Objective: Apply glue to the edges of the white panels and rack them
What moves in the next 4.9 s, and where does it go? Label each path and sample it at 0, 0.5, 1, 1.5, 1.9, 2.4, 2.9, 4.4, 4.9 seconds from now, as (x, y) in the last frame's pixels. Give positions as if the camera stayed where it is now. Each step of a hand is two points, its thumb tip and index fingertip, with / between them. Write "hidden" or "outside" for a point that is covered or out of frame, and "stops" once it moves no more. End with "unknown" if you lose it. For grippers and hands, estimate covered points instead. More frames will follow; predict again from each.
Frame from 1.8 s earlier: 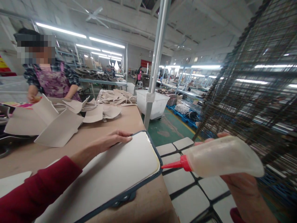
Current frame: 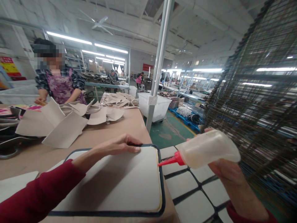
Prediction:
translucent glue bottle with red nozzle: (205, 150) (204, 154) (203, 158) (200, 147) (198, 148) (194, 149) (193, 153) (194, 164) (203, 170)
white panel with dark blue border: (111, 182) (117, 174) (124, 173) (128, 174) (129, 176) (131, 179) (130, 184) (124, 190) (131, 184)
left hand: (142, 151)/(143, 154) (138, 139)/(142, 138) (138, 139)/(140, 137) (136, 139)/(139, 137) (137, 141)/(138, 141) (135, 142)/(135, 146) (131, 145)/(134, 149) (132, 143)/(131, 150) (138, 138)/(139, 143)

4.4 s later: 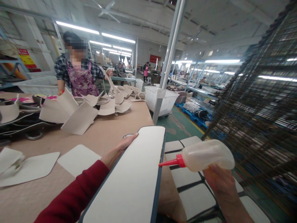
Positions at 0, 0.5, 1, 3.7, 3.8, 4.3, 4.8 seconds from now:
translucent glue bottle with red nozzle: (204, 156) (213, 162) (225, 170) (214, 172) (213, 172) (203, 174) (218, 156)
white panel with dark blue border: (134, 175) (139, 170) (146, 168) (143, 142) (143, 141) (143, 141) (153, 141)
left hand: (141, 133)/(140, 140) (146, 129)/(146, 135) (151, 128)/(152, 131) (130, 122)/(133, 122) (129, 122)/(133, 122) (128, 124)/(132, 123) unknown
right hand: (210, 159)/(214, 144) (219, 166)/(222, 147) (228, 175)/(234, 152) (210, 174)/(226, 163) (208, 174)/(225, 163) (200, 176)/(218, 165) (221, 160)/(217, 152)

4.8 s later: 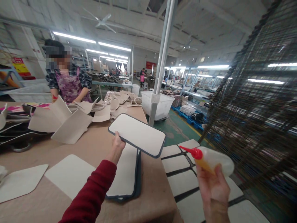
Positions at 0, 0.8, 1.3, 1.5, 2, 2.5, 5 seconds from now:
translucent glue bottle with red nozzle: (211, 161) (178, 162) (155, 161) (179, 170) (215, 146) (221, 151) (223, 172)
white panel with dark blue border: (148, 147) (168, 145) (142, 145) (134, 149) (120, 156) (120, 162) (123, 158)
right hand: (214, 165)/(211, 156) (184, 162)/(180, 157) (163, 162)/(160, 159) (187, 167)/(181, 164) (220, 150)/(223, 138) (227, 156)/(228, 144) (221, 176)/(235, 161)

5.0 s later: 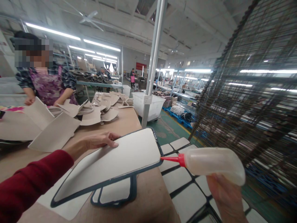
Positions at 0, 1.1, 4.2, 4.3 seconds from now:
translucent glue bottle with red nozzle: (211, 163) (201, 160) (188, 177) (188, 179)
white panel with dark blue border: (118, 161) (119, 168) (136, 154) (136, 154)
left hand: (119, 148)/(128, 144) (122, 152)/(130, 148) (136, 139)/(136, 140) (137, 138)/(135, 139)
right hand: (209, 167)/(219, 152) (199, 162)/(211, 154) (181, 186)/(192, 163) (178, 188)/(191, 164)

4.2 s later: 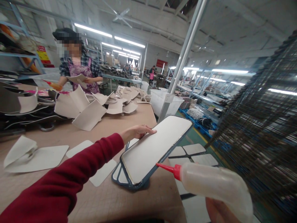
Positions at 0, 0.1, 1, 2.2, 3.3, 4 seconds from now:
translucent glue bottle with red nozzle: (213, 185) (212, 186) hidden (214, 154) (206, 145) (156, 156)
white panel with dark blue border: (155, 147) (155, 148) (151, 139) (154, 152) (156, 162) (139, 149)
left hand: (158, 134)/(156, 135) (158, 133)/(156, 134) (153, 126)/(150, 127) (157, 138)/(157, 139) (153, 150)/(159, 139) (136, 140)/(144, 132)

